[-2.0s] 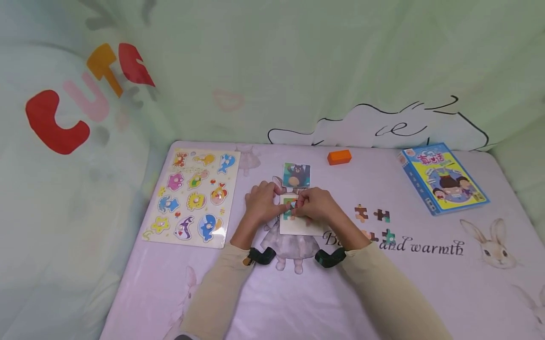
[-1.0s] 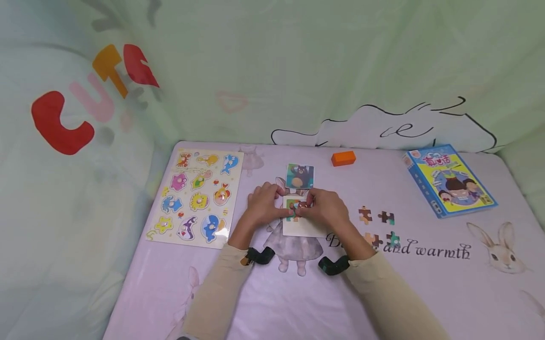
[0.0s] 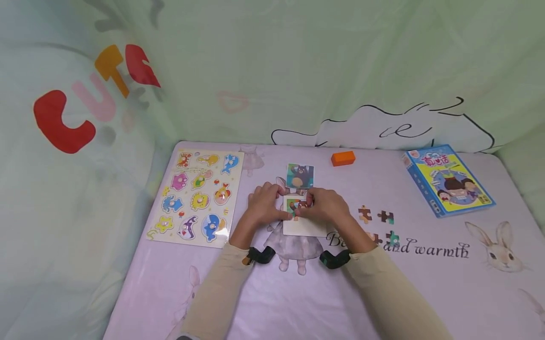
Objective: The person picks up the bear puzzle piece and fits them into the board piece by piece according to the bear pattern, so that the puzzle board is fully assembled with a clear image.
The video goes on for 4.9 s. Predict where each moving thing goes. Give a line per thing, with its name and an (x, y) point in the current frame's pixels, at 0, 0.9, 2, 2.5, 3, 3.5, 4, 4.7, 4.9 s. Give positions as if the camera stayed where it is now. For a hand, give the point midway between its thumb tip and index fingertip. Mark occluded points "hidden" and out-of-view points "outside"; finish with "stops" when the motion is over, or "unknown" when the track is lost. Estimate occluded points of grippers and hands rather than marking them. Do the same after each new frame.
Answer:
brown and orange center puzzle piece: (364, 213) hidden (366, 214) (365, 213) (356, 212) (318, 212) (304, 215) stops
right hand: (317, 209) (355, 196) (374, 213) (374, 212) (365, 208) (331, 208) (321, 212) stops

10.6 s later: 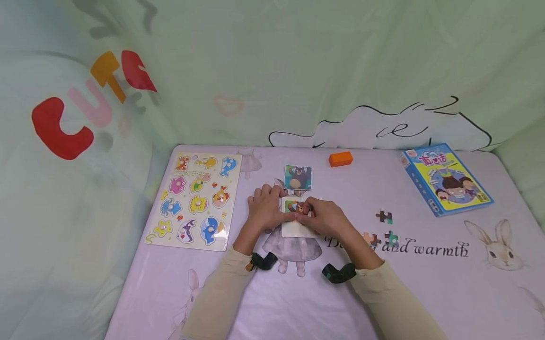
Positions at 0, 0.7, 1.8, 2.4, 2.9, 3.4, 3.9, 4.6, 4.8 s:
dark brown and teal puzzle piece: (384, 216) (384, 216) (384, 216) (385, 216) (386, 216) (374, 212) (334, 211) (313, 216) (312, 216)
right hand: (313, 216) (313, 217) (327, 215) (383, 209) (393, 215) (381, 209) (349, 208) (329, 211) (329, 213)

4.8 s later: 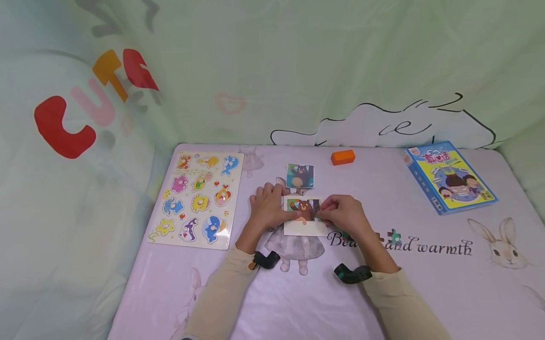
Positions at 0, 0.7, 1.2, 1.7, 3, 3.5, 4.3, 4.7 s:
right hand: (332, 211) (335, 208) (335, 208) (335, 209) (334, 204) (356, 221) (359, 234) (359, 234)

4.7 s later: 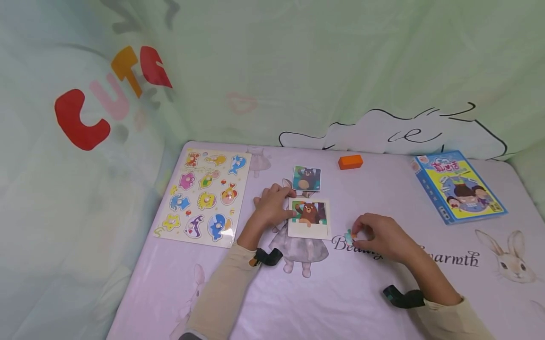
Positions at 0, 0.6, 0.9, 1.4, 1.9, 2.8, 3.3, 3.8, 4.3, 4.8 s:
teal and orange corner puzzle piece: (352, 236) (350, 237) (338, 231) (311, 225) (299, 225) (298, 227) stops
right hand: (364, 239) (362, 233) (351, 228) (326, 221) (315, 220) (317, 221) (317, 222) (350, 224) (388, 242) (388, 245)

